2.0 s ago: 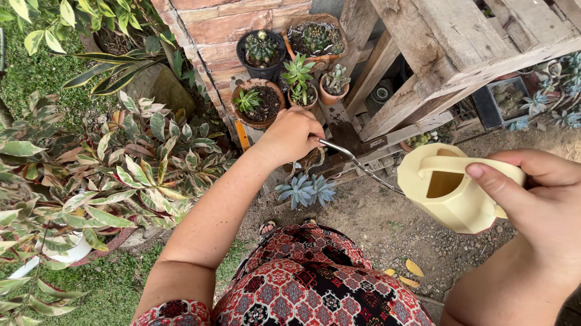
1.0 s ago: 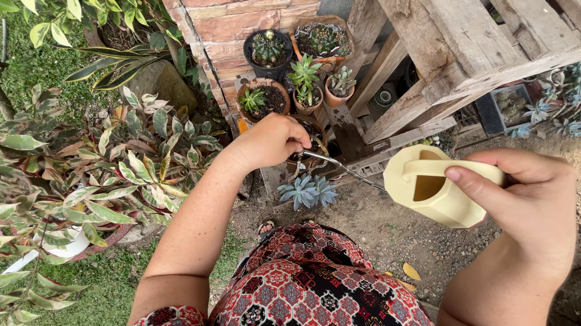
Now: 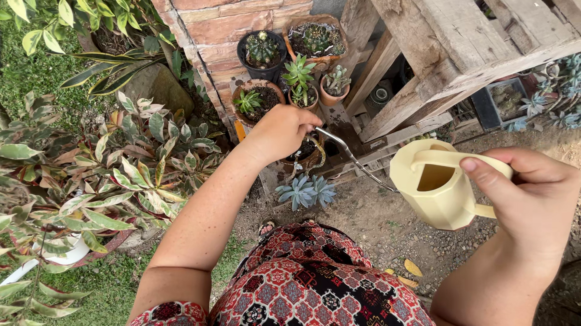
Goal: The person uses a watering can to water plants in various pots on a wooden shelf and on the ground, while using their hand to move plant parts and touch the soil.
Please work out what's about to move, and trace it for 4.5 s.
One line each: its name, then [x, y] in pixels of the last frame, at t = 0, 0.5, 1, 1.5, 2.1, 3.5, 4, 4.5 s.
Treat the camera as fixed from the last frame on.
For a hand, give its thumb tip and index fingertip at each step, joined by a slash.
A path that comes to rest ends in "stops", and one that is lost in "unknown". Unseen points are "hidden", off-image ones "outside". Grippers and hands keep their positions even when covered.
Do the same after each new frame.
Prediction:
pale yellow watering can with metal spout: [433, 185] [437, 185] [439, 186] [428, 176] [432, 183] [422, 180] [425, 183] [422, 177]
left hand: [308, 128]/[319, 123] [305, 125]/[313, 122] [315, 114]/[319, 110] [332, 100]/[334, 100] [335, 106]/[338, 108] [337, 84]/[344, 82] stops
right hand: [471, 163]/[477, 160] [459, 163]/[467, 159] [483, 155]/[487, 157] [484, 152]/[481, 152] [477, 162]/[477, 156] [449, 137]/[453, 133] [456, 139]/[463, 136] [458, 133]/[462, 132]

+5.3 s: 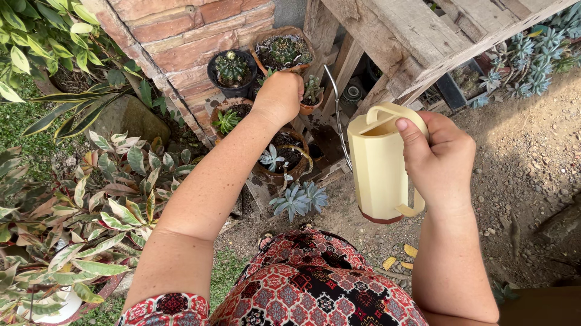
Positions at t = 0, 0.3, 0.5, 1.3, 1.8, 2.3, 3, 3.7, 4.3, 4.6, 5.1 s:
left hand: [291, 98]/[298, 97] [291, 98]/[298, 98] [292, 99]/[298, 98] [297, 84]/[305, 77] [306, 73]/[316, 71] [310, 67]/[316, 65] [310, 70]/[315, 70] [319, 73]/[321, 68] [316, 80]/[321, 76] [320, 76]/[322, 73] [317, 82]/[325, 71]
right hand: [402, 121]/[406, 119] [398, 130]/[404, 125] [398, 124]/[401, 121] [403, 129]/[407, 125] [393, 125]/[398, 117] [394, 119]/[401, 110] [396, 118]/[404, 112] [405, 130]/[411, 125] [386, 123]/[393, 115] [396, 125]/[404, 117] [409, 129]/[416, 121]

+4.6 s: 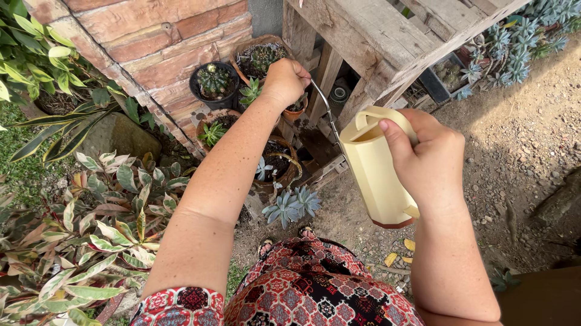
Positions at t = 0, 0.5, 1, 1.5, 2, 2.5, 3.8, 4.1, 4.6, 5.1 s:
pale yellow watering can with metal spout: [378, 169] [384, 164] [394, 156] [397, 158] [392, 158] [393, 168] [370, 166] [372, 173] [356, 182] [353, 196]
left hand: [307, 82]/[308, 79] [305, 87]/[312, 77] [302, 84]/[307, 78] [308, 86]/[315, 85] [311, 86]/[317, 85] [309, 89]/[315, 86] [276, 102]/[286, 102] [272, 101]/[281, 100] [289, 115]/[298, 112] [303, 151]/[305, 147]
right hand: [386, 124]/[393, 115] [399, 126]/[404, 118] [404, 126]/[404, 120] [402, 126]/[408, 113] [399, 125]/[405, 112] [397, 133]/[402, 121] [371, 144]/[372, 130] [374, 148]/[376, 133] [385, 161]/[387, 151] [391, 189]/[393, 179]

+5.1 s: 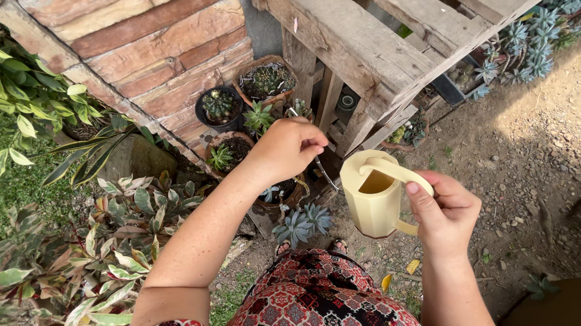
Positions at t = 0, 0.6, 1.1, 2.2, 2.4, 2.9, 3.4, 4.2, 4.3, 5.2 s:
pale yellow watering can with metal spout: [372, 194] [396, 188] [399, 186] [451, 209] [479, 214] [505, 191] [538, 132] [521, 80] [515, 82] [516, 68]
left hand: [319, 151]/[322, 146] [265, 173]/[268, 166] [270, 180]/[275, 174] [407, 191]/[408, 177] [458, 204]/[465, 188] [501, 187]/[506, 168] [538, 126]/[542, 112] [506, 80]/[505, 65] [487, 83]/[481, 74] [416, 102]/[411, 96]
right hand: [412, 186]/[413, 175] [413, 180]/[410, 160] [403, 176]/[399, 158] [494, 208]/[495, 200] [516, 214]/[520, 206] [529, 192]/[530, 186] [565, 143]/[566, 135] [541, 82]/[533, 79] [540, 77]/[533, 74] [530, 56]/[524, 51]

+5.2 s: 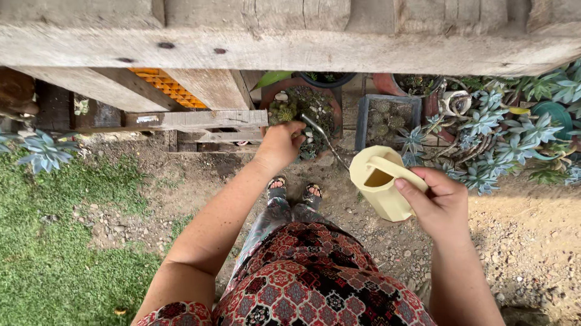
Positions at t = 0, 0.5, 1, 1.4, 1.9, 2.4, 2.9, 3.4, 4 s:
pale yellow watering can with metal spout: [381, 183] [391, 182] [382, 181] [366, 178] [372, 187] [374, 188] [375, 194] [366, 193] [363, 207]
left hand: [301, 139]/[303, 128] [292, 128]/[295, 121] [291, 125]/[299, 107] [275, 120]/[278, 115] [273, 122]/[273, 116] [273, 128]/[276, 123] [277, 125]/[277, 124] [280, 128]/[280, 126] [279, 135]/[279, 133]
right hand: [400, 183]/[404, 172] [405, 183]/[410, 168] [394, 180]/[399, 167] [368, 178]/[370, 167] [377, 177]/[381, 166] [377, 178]/[381, 166] [376, 183]/[381, 173] [372, 184]/[374, 179] [369, 202]/[368, 196]

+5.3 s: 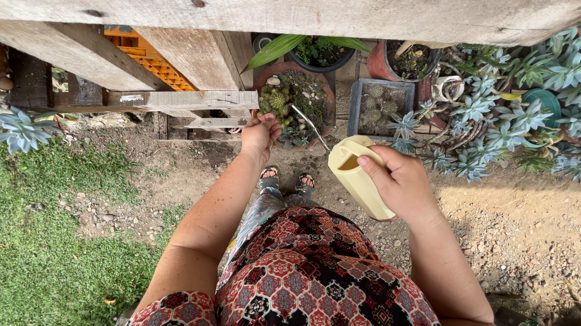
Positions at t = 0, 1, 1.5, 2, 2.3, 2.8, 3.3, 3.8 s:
pale yellow watering can with metal spout: [360, 177] [376, 177] [370, 170] [373, 163] [377, 169] [395, 187] [405, 201] [401, 203]
left hand: [272, 118]/[273, 115] [276, 117]/[278, 114] [279, 116]/[280, 115] stops
right hand: [362, 161]/[362, 154] [385, 149]/[385, 143] [376, 145]/[376, 138] [381, 133]/[381, 128] [384, 144]/[384, 137] [407, 163]/[407, 156] [416, 184]/[415, 177] [406, 198]/[404, 188]

